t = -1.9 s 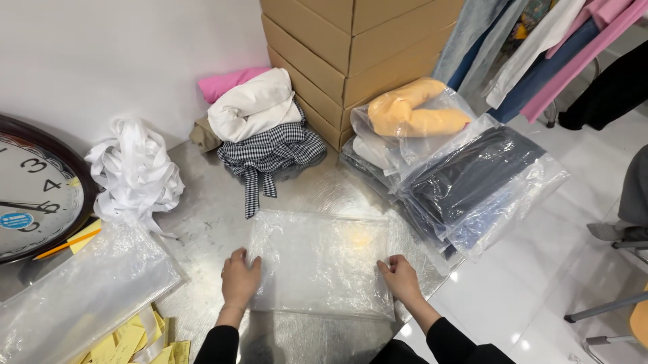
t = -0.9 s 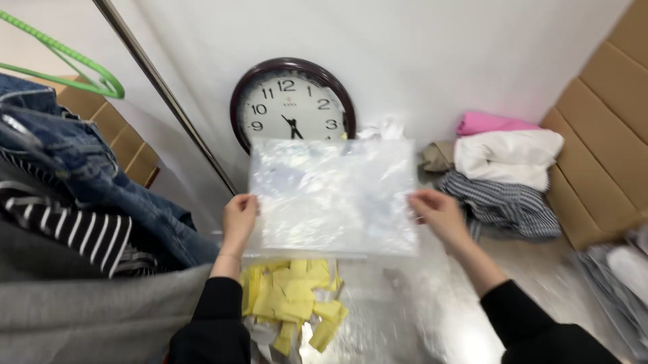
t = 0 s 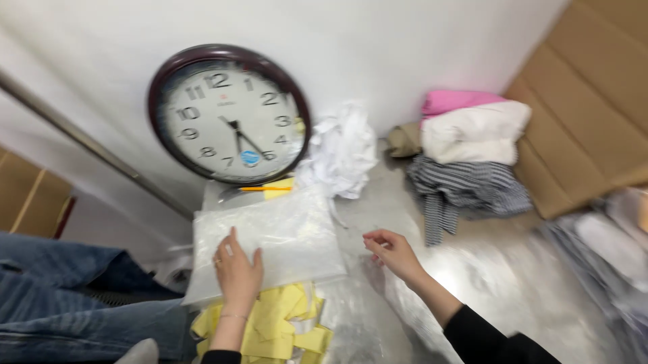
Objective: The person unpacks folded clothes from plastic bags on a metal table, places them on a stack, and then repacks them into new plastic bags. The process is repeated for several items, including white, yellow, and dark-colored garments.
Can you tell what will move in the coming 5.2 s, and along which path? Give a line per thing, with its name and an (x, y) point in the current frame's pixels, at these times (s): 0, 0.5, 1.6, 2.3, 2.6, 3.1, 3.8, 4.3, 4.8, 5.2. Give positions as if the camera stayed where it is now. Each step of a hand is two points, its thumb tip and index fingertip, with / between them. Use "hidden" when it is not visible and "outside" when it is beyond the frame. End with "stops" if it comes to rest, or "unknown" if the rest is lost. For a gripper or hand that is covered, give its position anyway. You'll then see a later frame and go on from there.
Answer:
clear plastic bag: (268, 246) (253, 235) stops
clear plastic bag: outside outside outside (463, 356) outside outside (469, 331) (478, 341) (470, 340) (497, 354)
rolled yellow-orange garment: outside outside outside (461, 333) (456, 342) (465, 297) (453, 275) stops
left hand: (257, 250)/(231, 228) (515, 333)/(507, 314) outside outside/(390, 349) outside (433, 271)/(425, 267) outside outside outside outside
right hand: (366, 242)/(362, 240) outside outside outside/(523, 363) outside outside outside outside outside outside

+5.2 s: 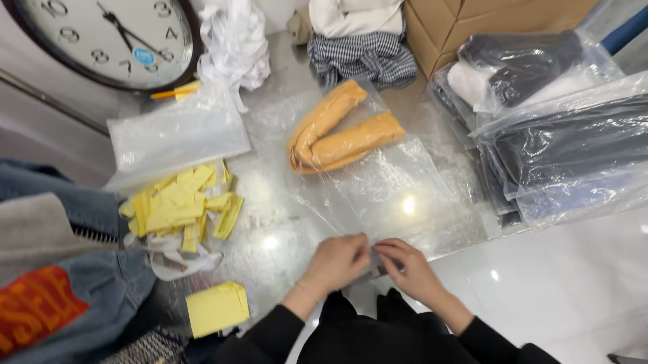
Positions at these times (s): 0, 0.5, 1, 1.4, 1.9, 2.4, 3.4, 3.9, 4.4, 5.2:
clear plastic bag: (359, 172) (364, 200) (379, 200) (375, 195) (351, 211) stops
rolled yellow-orange garment: (341, 129) (356, 162) (348, 167) (366, 186) (549, 318) (428, 86) (370, 33) (367, 43) (365, 30) outside
left hand: (364, 253)/(360, 255) (323, 148)/(329, 147) (332, 147)/(337, 147) (302, 122)/(310, 125) (295, 131)/(277, 97) (391, 111)/(363, 93) (350, 16)/(319, 39) (346, 31)/(320, 50) (361, 41)/(322, 26) outside
right hand: (382, 258)/(372, 250) (345, 166)/(399, 160) (322, 139)/(362, 152) (333, 172)/(358, 173) (559, 347)/(548, 301) (425, 69)/(442, 68) (394, 6)/(414, 22) (371, 32)/(376, 15) (372, 32)/(376, 3) outside

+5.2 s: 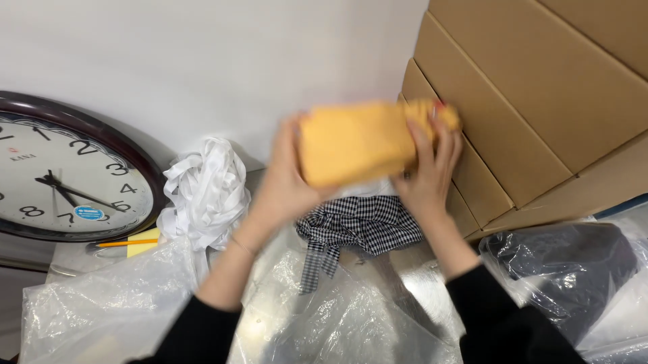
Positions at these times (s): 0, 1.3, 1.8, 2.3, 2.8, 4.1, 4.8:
clear plastic bag: (339, 318) outside outside outside outside stops
rolled yellow-orange garment: (370, 140) (331, 148) stops
left hand: (344, 185)/(310, 108) outside/(200, 361) outside outside outside/(322, 329) outside/(319, 355) outside
right hand: (398, 164)/(409, 121) outside outside (342, 350)/(341, 325) (383, 325)/(388, 296) (394, 345)/(399, 312) outside

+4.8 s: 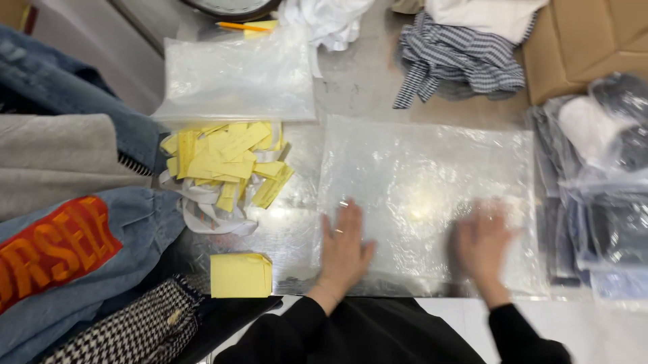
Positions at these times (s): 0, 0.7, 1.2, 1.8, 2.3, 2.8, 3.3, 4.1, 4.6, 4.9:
clear plastic bag: (427, 205) (427, 205) (427, 205) (427, 205) (427, 205) (410, 209) (427, 217) (460, 207) (466, 204) (470, 204)
left hand: (373, 241)/(358, 207) (361, 243)/(341, 212) (374, 175)/(367, 146) (396, 141)/(391, 116) (353, 155)/(337, 127) (333, 199)/(311, 179) (337, 180)/(323, 186) (499, 199)/(492, 191) (458, 183)/(449, 157) (446, 159)/(435, 133)
right hand: (462, 224)/(475, 200) (482, 251)/(502, 230) (475, 187)/(485, 167) (468, 143)/(473, 126) (487, 163)/(500, 139) (488, 197)/(503, 173) (478, 240)/(470, 230) (507, 227)/(499, 225) (513, 225)/(524, 217) (465, 158)/(463, 138)

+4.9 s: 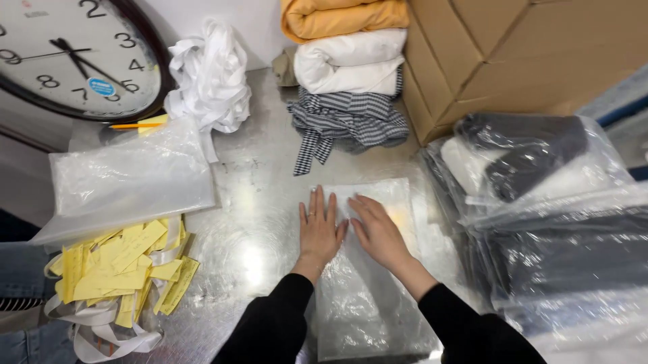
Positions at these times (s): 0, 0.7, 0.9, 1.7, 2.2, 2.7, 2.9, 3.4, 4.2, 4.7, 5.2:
clear plastic bag: (370, 268) (364, 261) (364, 261) (345, 275) (208, 195) (130, 174) (148, 184) (151, 188) (143, 187) (155, 181) (138, 182)
left hand: (347, 220)/(333, 195) (352, 342)/(352, 304) (347, 354)/(350, 323) (310, 273)/(306, 267) (126, 190)/(133, 185) (132, 212)/(132, 217) (146, 221)/(144, 222) (153, 215)/(150, 227) (129, 204)/(130, 202) (139, 202)/(142, 197) (199, 215)/(185, 227)
right hand: (355, 222)/(350, 202) (322, 198)/(315, 192) (335, 202)/(326, 192) (391, 262)/(400, 260) (225, 193)/(249, 200) (273, 177)/(264, 196) (279, 177)/(269, 197) (283, 179)/(273, 199) (285, 179)/(275, 199) (288, 188)/(276, 205) (410, 273)/(390, 270)

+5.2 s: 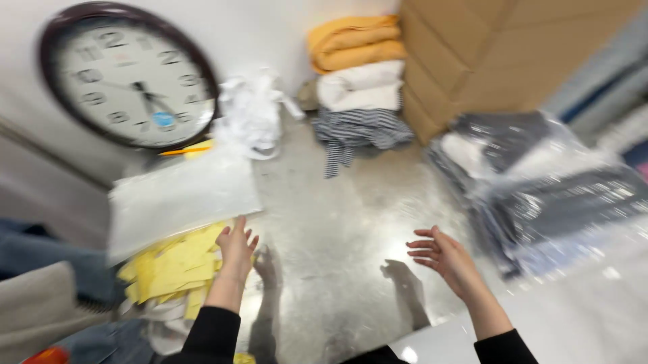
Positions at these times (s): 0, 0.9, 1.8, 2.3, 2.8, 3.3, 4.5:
dark garment in clear plastic bag: (572, 207) (612, 191) (393, 255) (377, 249) (375, 238) (387, 211) (341, 216)
left hand: (244, 214)/(227, 232) (507, 204)/(491, 214) (363, 281)/(317, 261) (381, 306)/(373, 309) (360, 350)/(376, 302) (325, 238)/(330, 230) (303, 313)/(305, 309)
right hand: (433, 227)/(415, 233) (620, 176)/(619, 188) (415, 229)/(412, 226) (443, 238)/(426, 242) (441, 219)/(422, 233) (434, 232)/(420, 240) (392, 295)/(390, 279)

